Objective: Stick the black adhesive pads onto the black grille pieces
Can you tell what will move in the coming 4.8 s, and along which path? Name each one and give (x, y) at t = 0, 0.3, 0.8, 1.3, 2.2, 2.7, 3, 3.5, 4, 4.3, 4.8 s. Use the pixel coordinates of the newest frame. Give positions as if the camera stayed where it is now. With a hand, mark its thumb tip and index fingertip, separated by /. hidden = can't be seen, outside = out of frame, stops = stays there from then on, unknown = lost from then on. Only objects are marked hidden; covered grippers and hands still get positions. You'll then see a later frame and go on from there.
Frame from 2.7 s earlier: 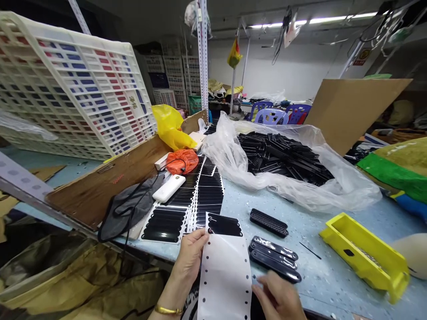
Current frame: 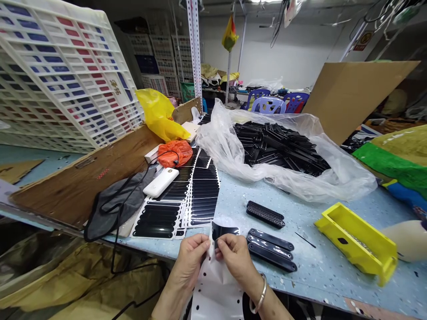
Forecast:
white backing sheet with black pads: (219, 283) (218, 256) (227, 248) stops
black adhesive pad: (225, 235) (271, 210) (280, 223) (269, 213) (281, 211) (266, 215) (266, 216) stops
left hand: (213, 240)/(210, 248) (199, 221)/(201, 228) (241, 204)/(241, 219) (255, 202)/(250, 206) (245, 210)/(248, 206) (249, 216)/(254, 214) (251, 218)/(253, 212) (252, 218)/(252, 213) (252, 219)/(252, 213) (252, 218)/(252, 213) (255, 216)/(253, 212)
right hand: (217, 236)/(217, 248) (288, 211)/(285, 213) (291, 228)/(283, 223) (287, 221)/(284, 214) (292, 222)/(289, 223) (282, 221)/(278, 221) (285, 224)/(280, 221) (278, 225)/(274, 222) stops

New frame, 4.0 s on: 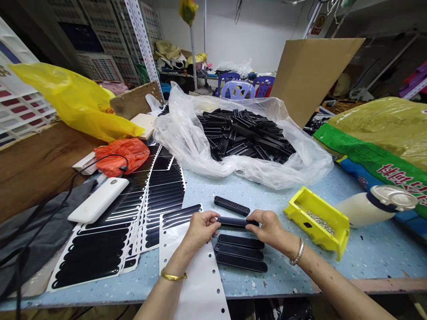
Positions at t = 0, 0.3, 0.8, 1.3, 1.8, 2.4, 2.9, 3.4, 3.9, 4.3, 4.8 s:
left hand: (222, 225)/(222, 217) (221, 224)/(222, 217) (223, 222)/(222, 217) (223, 223)/(222, 217) (224, 223)/(222, 216) (225, 222)/(223, 217) (227, 220)/(223, 217) (227, 220)/(222, 217) (226, 215)/(222, 218) stops

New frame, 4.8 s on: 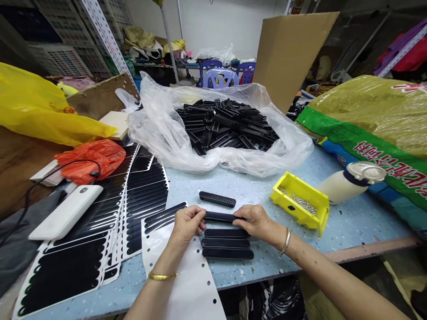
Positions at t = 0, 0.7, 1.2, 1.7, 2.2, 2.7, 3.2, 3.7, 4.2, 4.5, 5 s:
right hand: (233, 222)/(231, 218) (234, 223)/(232, 220) (234, 223)/(232, 221) (233, 223)/(232, 221) (234, 222)/(232, 221) (234, 222)/(232, 221) (234, 223)/(232, 217) (234, 222)/(231, 218) (234, 223)/(231, 215) (235, 222)/(232, 216) (239, 210)/(245, 210)

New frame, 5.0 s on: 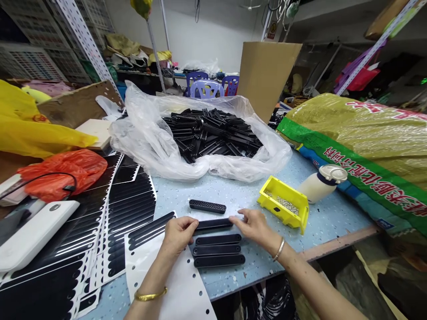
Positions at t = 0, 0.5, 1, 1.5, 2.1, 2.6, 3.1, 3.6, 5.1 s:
white backing sheet with black pads: (169, 274) (169, 274) (169, 274) (169, 274) (166, 283) (174, 284) (162, 317) outside outside
black adhesive pad: (213, 224) (210, 227) (220, 227) (210, 237) stops
black adhesive pad: hidden hidden hidden hidden hidden hidden (140, 266) (147, 271) (143, 278)
black grille piece: (213, 227) (210, 230) (220, 230) (211, 239) stops
black grille piece: (207, 206) (207, 206) (207, 206) (207, 206) (206, 207) (215, 214) stops
left hand: (199, 221)/(200, 225) (197, 223)/(198, 228) (216, 220)/(207, 219) (186, 223)/(186, 238) (118, 293)/(116, 289) (137, 275)/(127, 257) outside/(132, 283) (114, 294)/(110, 314) (133, 291)/(132, 302)
right hand: (230, 217)/(235, 216) (228, 217)/(227, 225) (231, 218)/(231, 229) (232, 219)/(232, 230) (205, 210)/(206, 210) (208, 242)/(206, 247) (152, 314)/(152, 282) (143, 317)/(134, 317) (126, 304)/(128, 308)

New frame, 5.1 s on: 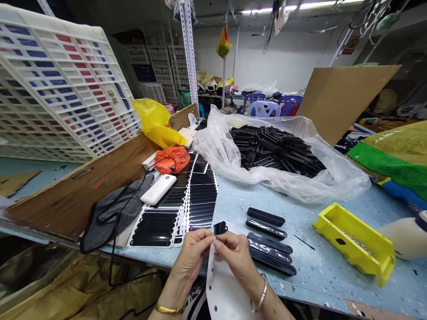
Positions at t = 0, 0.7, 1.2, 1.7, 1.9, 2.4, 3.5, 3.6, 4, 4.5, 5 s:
white backing sheet with black pads: (225, 283) (219, 261) (225, 251) stops
black adhesive pad: (221, 232) (260, 211) (259, 220) (261, 238) (265, 229) (270, 222) (276, 211) (270, 210) (263, 210) stops
left hand: (217, 236)/(214, 243) (198, 219)/(199, 225) (229, 215)/(233, 236) (239, 225)/(235, 235) (247, 219)/(244, 228) (258, 210)/(256, 224) (248, 211)/(249, 206) (249, 211)/(250, 204) (254, 211)/(252, 206) stops
right hand: (213, 241)/(210, 246) (272, 209)/(273, 217) (280, 224)/(276, 225) (293, 240)/(286, 234) (277, 234)/(273, 227) (282, 226)/(276, 225) (286, 218)/(283, 218) (282, 215)/(280, 217) (276, 217)/(278, 222) stops

